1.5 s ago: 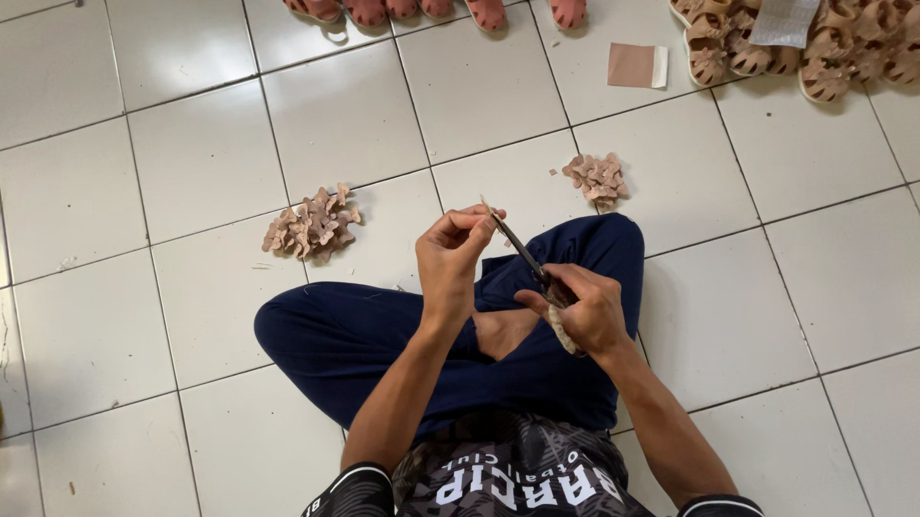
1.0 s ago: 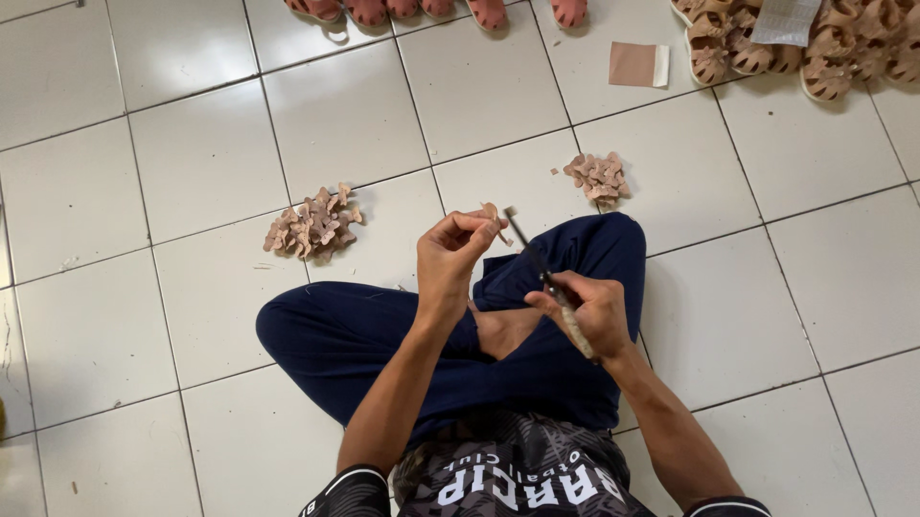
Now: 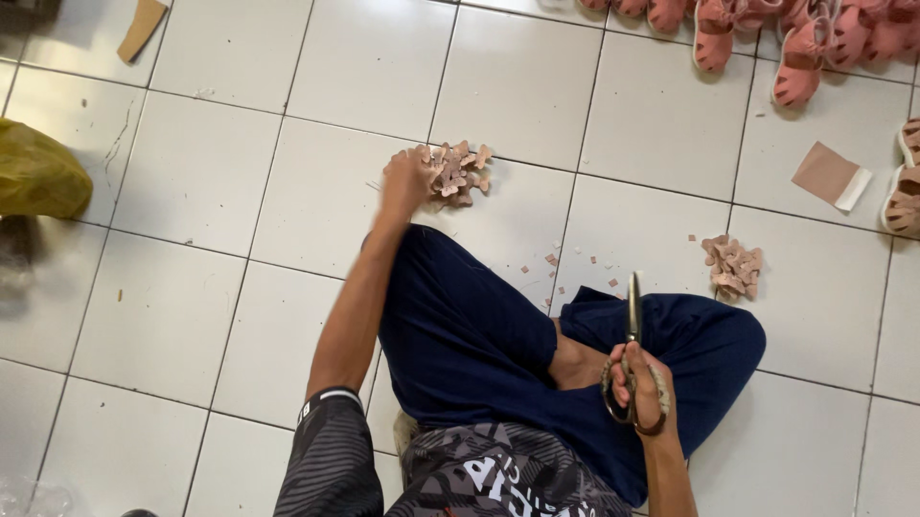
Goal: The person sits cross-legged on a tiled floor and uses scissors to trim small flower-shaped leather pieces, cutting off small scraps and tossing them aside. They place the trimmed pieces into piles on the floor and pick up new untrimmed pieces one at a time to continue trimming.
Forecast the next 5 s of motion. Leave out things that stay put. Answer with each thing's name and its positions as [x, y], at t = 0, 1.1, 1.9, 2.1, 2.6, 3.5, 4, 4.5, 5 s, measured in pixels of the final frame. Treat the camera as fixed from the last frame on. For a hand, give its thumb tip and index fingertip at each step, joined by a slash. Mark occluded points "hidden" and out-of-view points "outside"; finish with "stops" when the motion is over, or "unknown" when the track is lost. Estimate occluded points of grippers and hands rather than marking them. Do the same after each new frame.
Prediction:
large metal scissors: [634, 345] [702, 406] [700, 405] [704, 404] [826, 368] [716, 416] [725, 427] [727, 440] [687, 426]
tan leather flower piece: hidden hidden hidden [756, 257] [752, 342] [725, 337] [734, 347] [737, 368] [697, 343]
tan leather flower piece: hidden hidden hidden [755, 255] [748, 340] [733, 334] [742, 348] [741, 372] [724, 367]
left hand: [437, 164]/[421, 153] [694, 285]/[729, 267] [748, 249]/[743, 243] [762, 267]/[755, 260] [754, 351]/[749, 346] [728, 331]/[726, 326] [737, 347]/[734, 338] [740, 363]/[736, 357] [698, 341]/[695, 334]
right hand: [635, 342]/[610, 358] [713, 422]/[669, 402] [709, 415]/[665, 403] [710, 412]/[671, 402] [779, 349]/[795, 350] [701, 433]/[689, 418] [711, 439]/[696, 432] [716, 449]/[694, 449] [694, 427]/[661, 440]

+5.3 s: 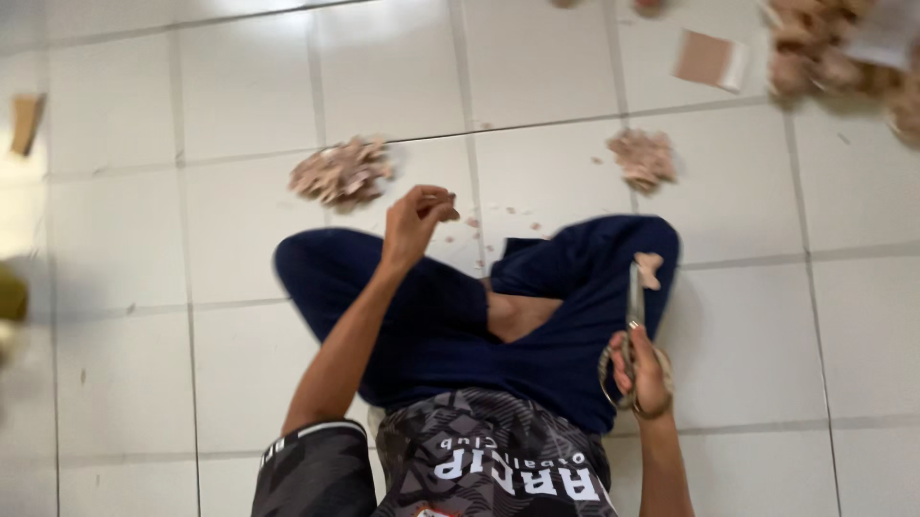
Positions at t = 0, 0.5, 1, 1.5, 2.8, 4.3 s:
large metal scissors: [635, 327] [633, 322] [616, 331] [683, 264] [619, 312] [545, 286]
tan leather flower piece: [648, 270] [648, 270] [597, 268] [611, 247] [571, 231] [297, 170]
left hand: [445, 206]/[439, 192] [353, 162]/[352, 141] [596, 268]/[603, 262] [618, 242]/[623, 245] [581, 231]/[583, 225] [297, 169]/[275, 163]
right hand: [642, 328]/[615, 343] [633, 314]/[613, 334] [592, 341]/[616, 344] [633, 262]/[653, 254] [594, 322]/[607, 303] [536, 290]/[536, 309]

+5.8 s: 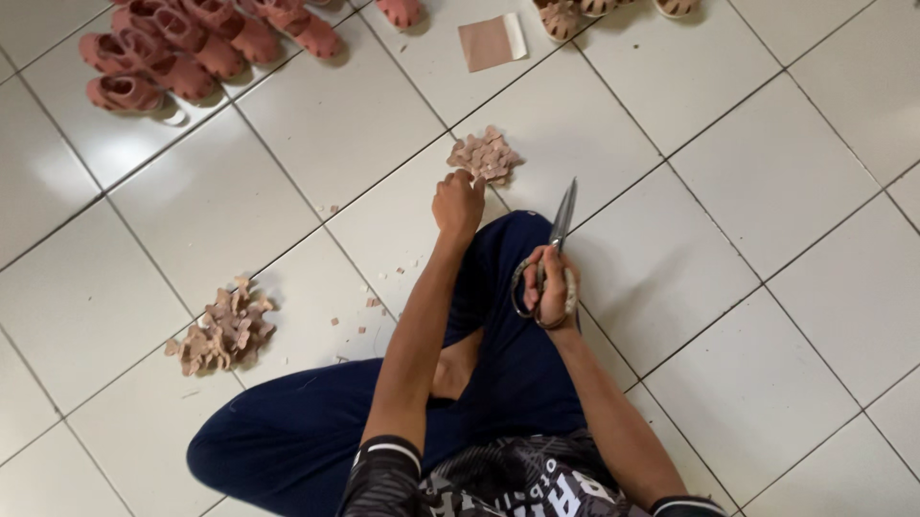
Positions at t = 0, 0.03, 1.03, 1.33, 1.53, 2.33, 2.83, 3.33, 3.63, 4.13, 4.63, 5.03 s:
large metal scissors: [553, 248] [554, 249] [543, 220] [545, 236] [516, 311] [516, 324] [538, 326] [543, 347] [532, 344] [499, 320] [538, 262] [472, 257]
tan leather flower piece: hidden hidden [481, 245] [470, 254] [449, 251] [463, 259] [496, 268] [487, 270] [433, 281] [180, 334] hidden hidden
tan leather flower piece: hidden hidden [499, 235] [484, 243] [465, 242] [479, 248] [512, 260] [515, 271] [515, 271] [515, 271] [516, 260] [448, 273]
left hand: [483, 178]/[470, 179] [487, 171]/[471, 173] [475, 242]/[487, 244] [459, 254]/[480, 257] [437, 252]/[457, 250] [454, 264]/[462, 265] [488, 268]/[499, 279] [483, 279]/[486, 272] [431, 290]/[414, 281] [178, 342]/[168, 342] [306, 314]/[305, 310] [396, 311]/[392, 295]
right hand: [553, 249]/[532, 260] [553, 248]/[532, 260] [505, 240]/[518, 224] [504, 250]/[514, 240] [495, 328]/[505, 307] [497, 344]/[508, 330] [525, 344]/[535, 339] [546, 342]/[537, 371] [534, 346]/[527, 368] [496, 320]/[495, 341] [520, 275]/[539, 253] [464, 285]/[463, 249]

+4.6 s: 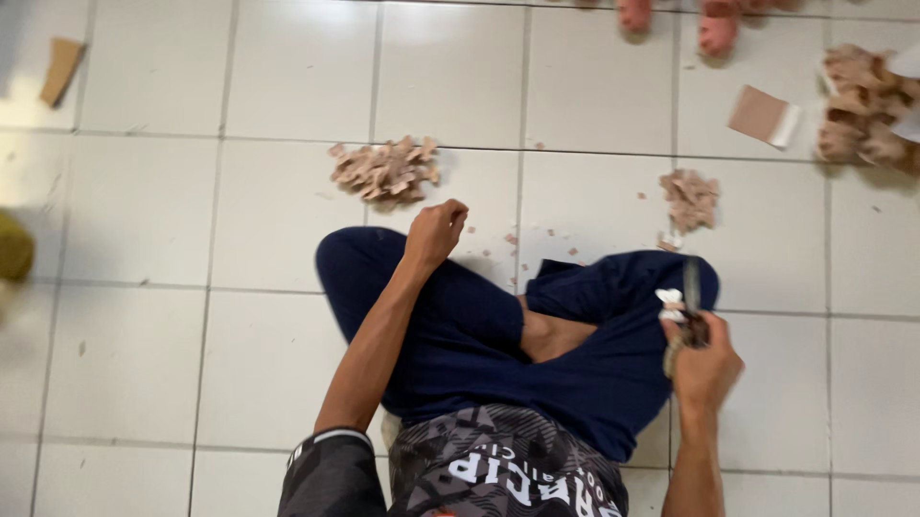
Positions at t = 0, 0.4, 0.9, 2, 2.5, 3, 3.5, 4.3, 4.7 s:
large metal scissors: [691, 322] [661, 275] [658, 266] [614, 329] [609, 332] [612, 321] [564, 303] [542, 300] [718, 334]
tan leather flower piece: [671, 306] [627, 272] [601, 261] [577, 256] [581, 266] [446, 199] [356, 150] hidden hidden
left hand: [464, 214]/[463, 210] [582, 267]/[594, 253] [590, 275]/[598, 256] [577, 250]/[580, 243] [585, 262]/[584, 252] [449, 201]/[436, 184] [356, 147]/[340, 148] [501, 223]/[508, 229] [559, 236]/[558, 214]
right hand: [666, 320]/[698, 315] [635, 291]/[656, 264] [624, 272]/[641, 255] [594, 346]/[601, 326] [594, 352]/[597, 349] [604, 327]/[593, 344] [570, 303]/[553, 325] [566, 294]/[531, 317] [735, 341]/[693, 324]

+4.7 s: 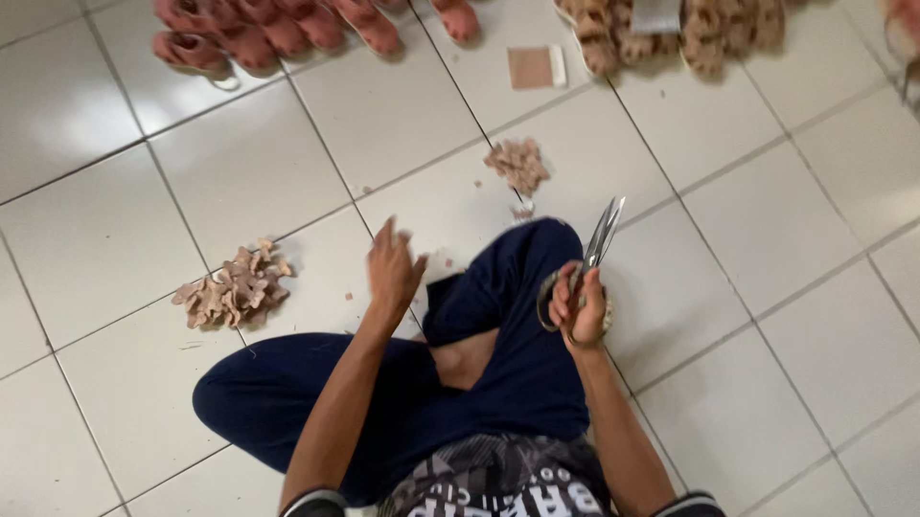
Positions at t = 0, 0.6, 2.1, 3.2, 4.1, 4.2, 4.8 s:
large metal scissors: [584, 270] [575, 267] [513, 317] [528, 341] [571, 368] [581, 354] [560, 288]
tan leather flower piece: [519, 211] [506, 189] [476, 261] [266, 291] hidden hidden hidden
tan leather flower piece: [526, 208] [515, 185] [487, 242] [520, 275] [526, 285] [527, 286] [516, 314]
left hand: [425, 256]/[412, 238] [518, 192]/[517, 182] [470, 259]/[471, 253] [279, 299]/[260, 283] [524, 288]/[538, 274] [521, 291]/[524, 282] [515, 308]/[513, 301]
right hand: [597, 269]/[562, 272] [572, 269]/[551, 271] [508, 332]/[498, 334] [542, 327]/[516, 358] [571, 369]/[553, 383] [561, 365]/[558, 369] [530, 298]/[531, 290]

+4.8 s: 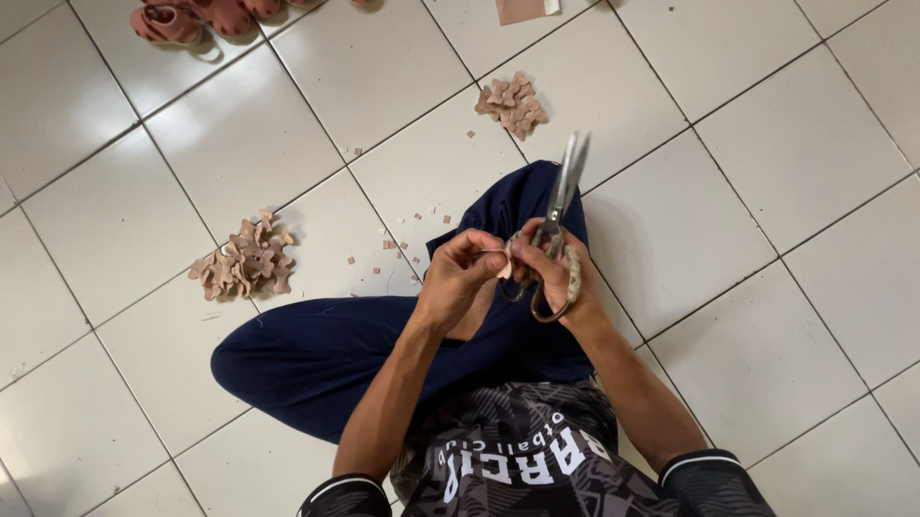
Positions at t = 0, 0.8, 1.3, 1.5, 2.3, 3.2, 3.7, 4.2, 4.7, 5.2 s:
large metal scissors: [551, 230] [519, 282] [528, 269] [503, 270] [441, 286] [569, 209] [548, 208] [529, 210] [466, 247] [462, 259]
tan leather flower piece: [507, 261] [475, 238] [455, 240] [327, 235] hidden hidden hidden hidden hidden hidden
tan leather flower piece: hidden hidden hidden hidden hidden hidden hidden [484, 120] [415, 179] [417, 196]
left hand: [502, 254]/[502, 248] [471, 233]/[469, 226] [444, 233]/[435, 223] [326, 238]/[312, 239] [375, 248]/[397, 239] [426, 184]/[428, 170] [504, 90]/[493, 93] [472, 130]/[475, 131] [404, 195]/[404, 197] [403, 209]/[399, 203]
right hand: [519, 243]/[521, 235] [509, 311]/[518, 297] [520, 283]/[527, 297] [499, 276]/[502, 295] [449, 263]/[441, 305] [591, 206]/[548, 223] [555, 210]/[528, 224] [528, 218]/[512, 228] [462, 267]/[461, 266] [456, 275]/[456, 281]

